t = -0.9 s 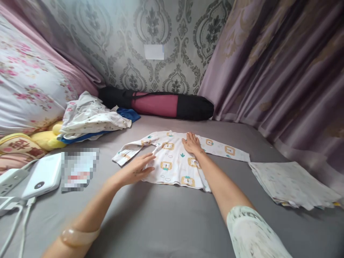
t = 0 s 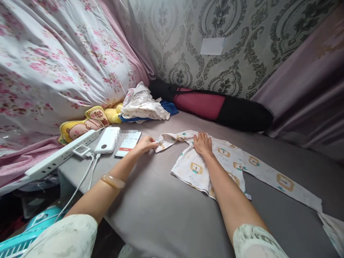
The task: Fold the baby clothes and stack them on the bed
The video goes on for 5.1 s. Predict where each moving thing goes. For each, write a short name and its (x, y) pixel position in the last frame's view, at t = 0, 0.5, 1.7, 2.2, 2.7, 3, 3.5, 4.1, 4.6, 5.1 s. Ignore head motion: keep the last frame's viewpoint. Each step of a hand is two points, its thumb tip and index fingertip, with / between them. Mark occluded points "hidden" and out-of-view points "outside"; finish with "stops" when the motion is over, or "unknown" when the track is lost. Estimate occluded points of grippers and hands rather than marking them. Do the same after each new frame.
left hand: (159, 146)/(156, 145) (156, 124)/(155, 122) (157, 126)/(158, 125) (192, 137)/(192, 134) (171, 128)/(170, 124) (174, 132)/(170, 134) (189, 143)/(184, 143) (187, 145)/(185, 143) (188, 141)/(186, 139) (190, 141)/(191, 139)

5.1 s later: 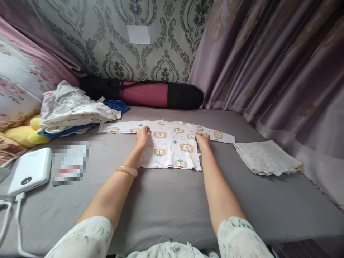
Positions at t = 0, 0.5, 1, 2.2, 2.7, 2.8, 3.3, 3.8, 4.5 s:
left hand: (148, 130)/(150, 129) (149, 135)/(151, 135) (150, 152)/(150, 144) (169, 139)/(166, 132) (164, 126)/(160, 122) (164, 126)/(160, 122) (168, 141)/(166, 134) (168, 161)/(167, 148) unknown
right hand: (196, 133)/(196, 135) (194, 137)/(193, 136) (194, 153)/(193, 146) (173, 141)/(176, 134) (176, 127)/(180, 123) (176, 127)/(180, 123) (173, 140)/(174, 133) (171, 162)/(169, 150) (203, 170)/(194, 166)

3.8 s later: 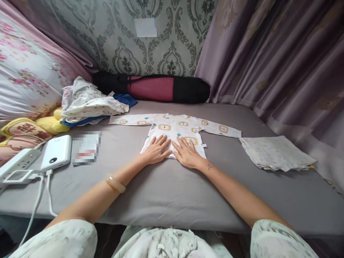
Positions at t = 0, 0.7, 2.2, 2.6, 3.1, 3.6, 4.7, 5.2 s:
right hand: (174, 153)/(172, 142) (205, 160)/(196, 157) (236, 132)/(238, 130) (230, 113)/(231, 112) (221, 108)/(226, 107) (236, 102)/(235, 102) (209, 100)/(208, 101) (201, 104)/(201, 104)

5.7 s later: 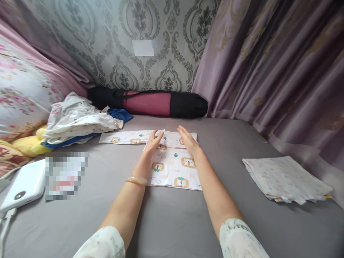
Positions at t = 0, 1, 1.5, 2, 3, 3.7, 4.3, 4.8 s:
left hand: (163, 132)/(159, 131) (157, 140)/(159, 132) (156, 142)/(159, 136) (169, 138)/(170, 132) (173, 141)/(171, 135) (168, 139)/(164, 134) (164, 139)/(159, 133) (164, 153)/(160, 144)
right hand: (178, 129)/(177, 126) (185, 141)/(189, 134) (184, 142)/(189, 136) (176, 139)/(175, 132) unknown

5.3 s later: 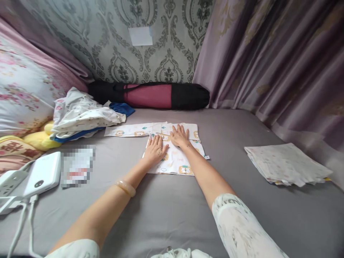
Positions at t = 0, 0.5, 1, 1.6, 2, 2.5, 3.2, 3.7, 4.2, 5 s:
left hand: (167, 146)/(160, 137) (167, 146)/(161, 137) (167, 145)/(159, 137) (167, 146)/(160, 139) (132, 132)/(133, 130) (115, 132)/(104, 132) (117, 102)/(113, 101) (151, 99)/(148, 98) (179, 127)/(178, 120) (152, 137)/(153, 132)
right hand: (171, 132)/(173, 127) (163, 132)/(164, 127) (160, 130)/(158, 126) (159, 130)/(158, 127) (151, 128)/(151, 124) (150, 129)/(152, 125) (148, 133)/(151, 124) unknown

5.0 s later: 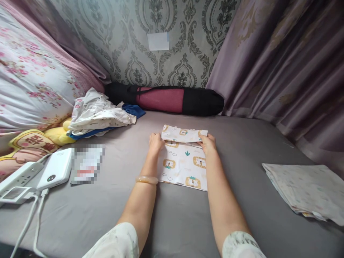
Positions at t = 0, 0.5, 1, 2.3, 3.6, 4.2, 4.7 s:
left hand: (161, 141)/(162, 137) (159, 140)/(160, 137) (158, 142)/(158, 138) (169, 135)/(167, 129) (183, 138)/(184, 132) (178, 134)/(174, 128) (172, 132)/(168, 127)

